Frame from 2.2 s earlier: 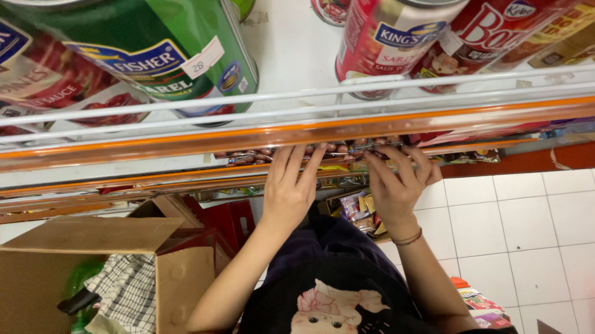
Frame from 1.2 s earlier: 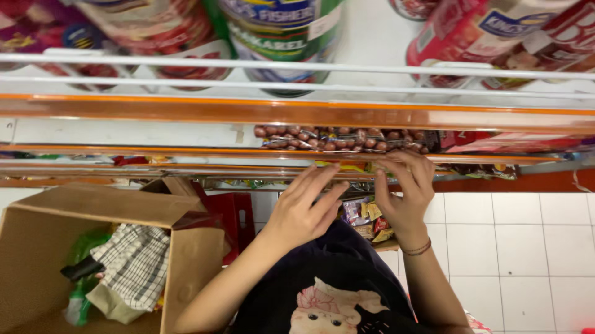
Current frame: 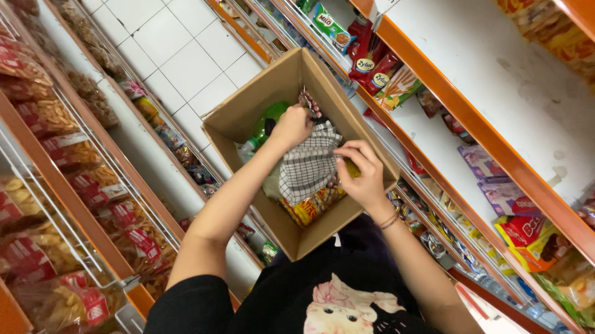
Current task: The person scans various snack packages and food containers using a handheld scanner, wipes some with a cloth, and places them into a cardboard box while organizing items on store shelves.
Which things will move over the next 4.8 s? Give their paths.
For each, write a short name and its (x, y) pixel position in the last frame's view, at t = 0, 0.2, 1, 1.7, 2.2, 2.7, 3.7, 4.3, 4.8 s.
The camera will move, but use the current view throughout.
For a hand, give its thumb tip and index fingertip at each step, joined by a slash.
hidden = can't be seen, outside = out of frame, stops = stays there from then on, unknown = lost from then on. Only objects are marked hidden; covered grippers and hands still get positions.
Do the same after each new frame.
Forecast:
Golden City chocolate balls packet: (310, 104) (310, 103) (303, 98) (334, 150) (351, 147) (337, 147) hidden (403, 168) (373, 195)
olive green cloth: (272, 184) (272, 184) (272, 184) (273, 177) (278, 143) (284, 153) (353, 188) (379, 193) (322, 220)
left hand: (308, 121)/(313, 117) (314, 105)/(314, 107) (298, 99)/(291, 107) (278, 150)/(279, 148) (280, 140)/(284, 136) (276, 158)/(286, 128) (381, 231)/(378, 196) (408, 230)/(417, 207) (350, 237)/(330, 216)
right hand: (339, 159)/(337, 151) (341, 152)/(340, 146) (335, 143)/(343, 115) (345, 145)/(335, 145) (368, 144)/(361, 137) (344, 158)/(346, 141) (377, 178)/(358, 155) (438, 154)/(398, 143) (414, 164)/(377, 153)

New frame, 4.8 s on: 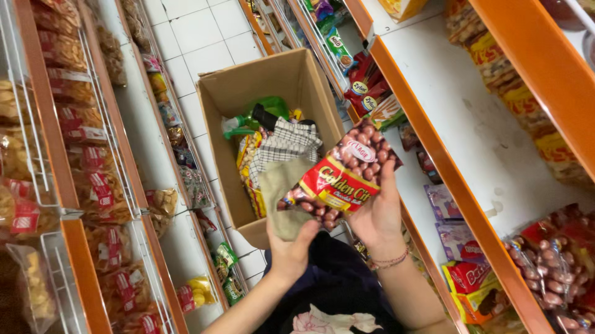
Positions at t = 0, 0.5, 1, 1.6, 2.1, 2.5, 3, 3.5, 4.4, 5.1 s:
Golden City chocolate balls packet: (340, 180) (320, 140) (307, 139) (326, 172) (351, 165) (366, 154) (381, 141) (402, 125) (365, 131) (347, 166)
olive green cloth: (286, 193) (274, 158) (234, 93) (264, 86) (266, 103) stops
black and white checkered cloth: (286, 147) (286, 147) (286, 147) (286, 147) (286, 147) (309, 123) (361, 124) (319, 147) (344, 153) (303, 98)
left hand: (307, 218)/(295, 195) (291, 214)/(314, 198) (271, 165)/(283, 123) (290, 121)/(289, 101) (305, 157)/(323, 138) (297, 130)/(308, 107) (360, 176)/(382, 147) (320, 175)/(320, 143) (341, 216)/(354, 181) (319, 154)/(324, 114)
right hand: (386, 162)/(356, 146) (338, 129)/(309, 116) (308, 145)/(301, 132) (354, 161)/(346, 149) (368, 152)/(356, 140) (389, 141)/(374, 130) (400, 124)/(371, 111) (470, 124)/(430, 93) (395, 133)/(367, 124) (372, 150)/(350, 140)

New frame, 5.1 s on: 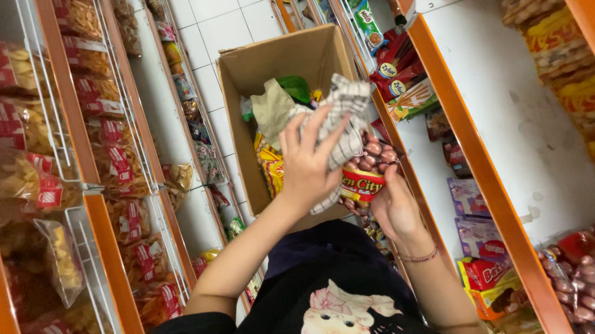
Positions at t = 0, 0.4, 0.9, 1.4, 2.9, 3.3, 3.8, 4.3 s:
Golden City chocolate balls packet: (365, 176) (376, 167) (386, 161) (373, 157) (396, 128) (388, 137) (356, 136) (366, 139)
black and white checkered cloth: (337, 130) (287, 167) (296, 175) stops
black handheld barcode scanner: (321, 114) (321, 114) (327, 108) (330, 93) (335, 176) (312, 137) (273, 139) (282, 182)
left hand: (336, 164)/(345, 123) (308, 168)/(303, 154) (314, 113)/(319, 101) (328, 125)/(315, 99) (344, 205)/(340, 183) (341, 161)/(336, 148) (301, 166)/(298, 151) (285, 210)/(289, 185)
right hand: (393, 163)/(369, 148) (412, 161)/(386, 143) (409, 139)/(363, 133) (397, 138)/(362, 139) (388, 139)/(406, 117) (366, 153)/(378, 131) (352, 139)/(371, 121) (354, 145)/(391, 130)

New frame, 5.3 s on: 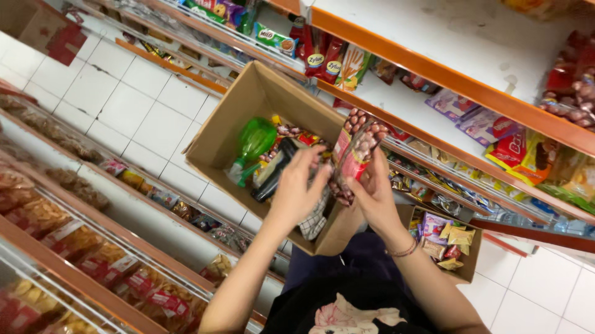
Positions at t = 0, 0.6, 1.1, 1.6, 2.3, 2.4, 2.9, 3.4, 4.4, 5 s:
Golden City chocolate balls packet: (354, 156) (501, 155) outside outside outside stops
Golden City chocolate balls packet: hidden hidden hidden hidden hidden hidden hidden hidden (345, 139) (450, 156)
left hand: (328, 170)/(322, 149) (494, 203)/(490, 132) outside outside outside outside (392, 168)/(391, 158) (322, 150)/(321, 150) (324, 183)/(311, 153) (456, 151)/(428, 128)
right hand: (350, 178)/(368, 139) (501, 194)/(529, 154) outside outside outside outside (444, 146)/(445, 135) (348, 132)/(343, 122) (347, 166)/(342, 144) (442, 180)/(440, 155)

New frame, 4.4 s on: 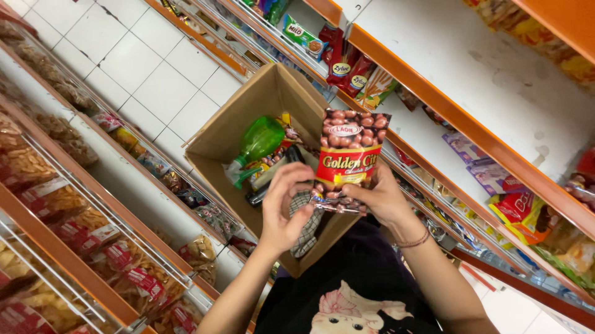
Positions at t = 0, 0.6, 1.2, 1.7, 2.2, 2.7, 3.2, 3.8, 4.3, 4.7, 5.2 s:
Golden City chocolate balls packet: (349, 161) (433, 206) (573, 230) outside outside outside stops
Golden City chocolate balls packet: hidden hidden hidden hidden hidden hidden hidden hidden (302, 135) (288, 126) (354, 154)
left hand: (315, 204)/(309, 171) (456, 208)/(434, 177) (592, 290)/outside outside outside (545, 212)/(565, 194) (299, 137)/(300, 133) (290, 147)/(290, 148) (295, 153)/(301, 146) (276, 149)/(281, 135) (333, 191)/(317, 160)
right hand: (343, 189)/(345, 164) (434, 229)/(439, 203) (574, 267)/outside outside outside (541, 225)/(556, 219) (384, 164)/(381, 157) (338, 157)/(335, 151) (336, 153)/(334, 149) (335, 155)/(330, 148) (349, 178)/(356, 138)

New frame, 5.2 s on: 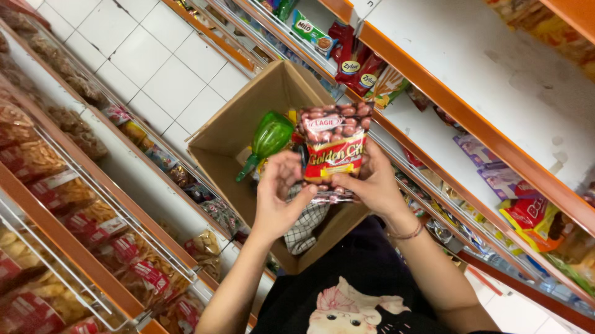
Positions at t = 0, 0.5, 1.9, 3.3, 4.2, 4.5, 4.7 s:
Golden City chocolate balls packet: (335, 153) (414, 184) outside outside hidden hidden hidden
black handheld barcode scanner: (296, 172) (296, 172) (296, 172) (296, 172) (323, 161) (352, 193) (351, 192)
left hand: (315, 189)/(299, 159) (393, 192)/(387, 163) outside (445, 222)/(444, 216) (320, 183)/(309, 159) (361, 206)/(346, 192) (359, 205)/(344, 195)
right hand: (332, 176)/(340, 137) (400, 199)/(405, 177) outside (526, 226)/(534, 222) (371, 157)/(368, 151) stops

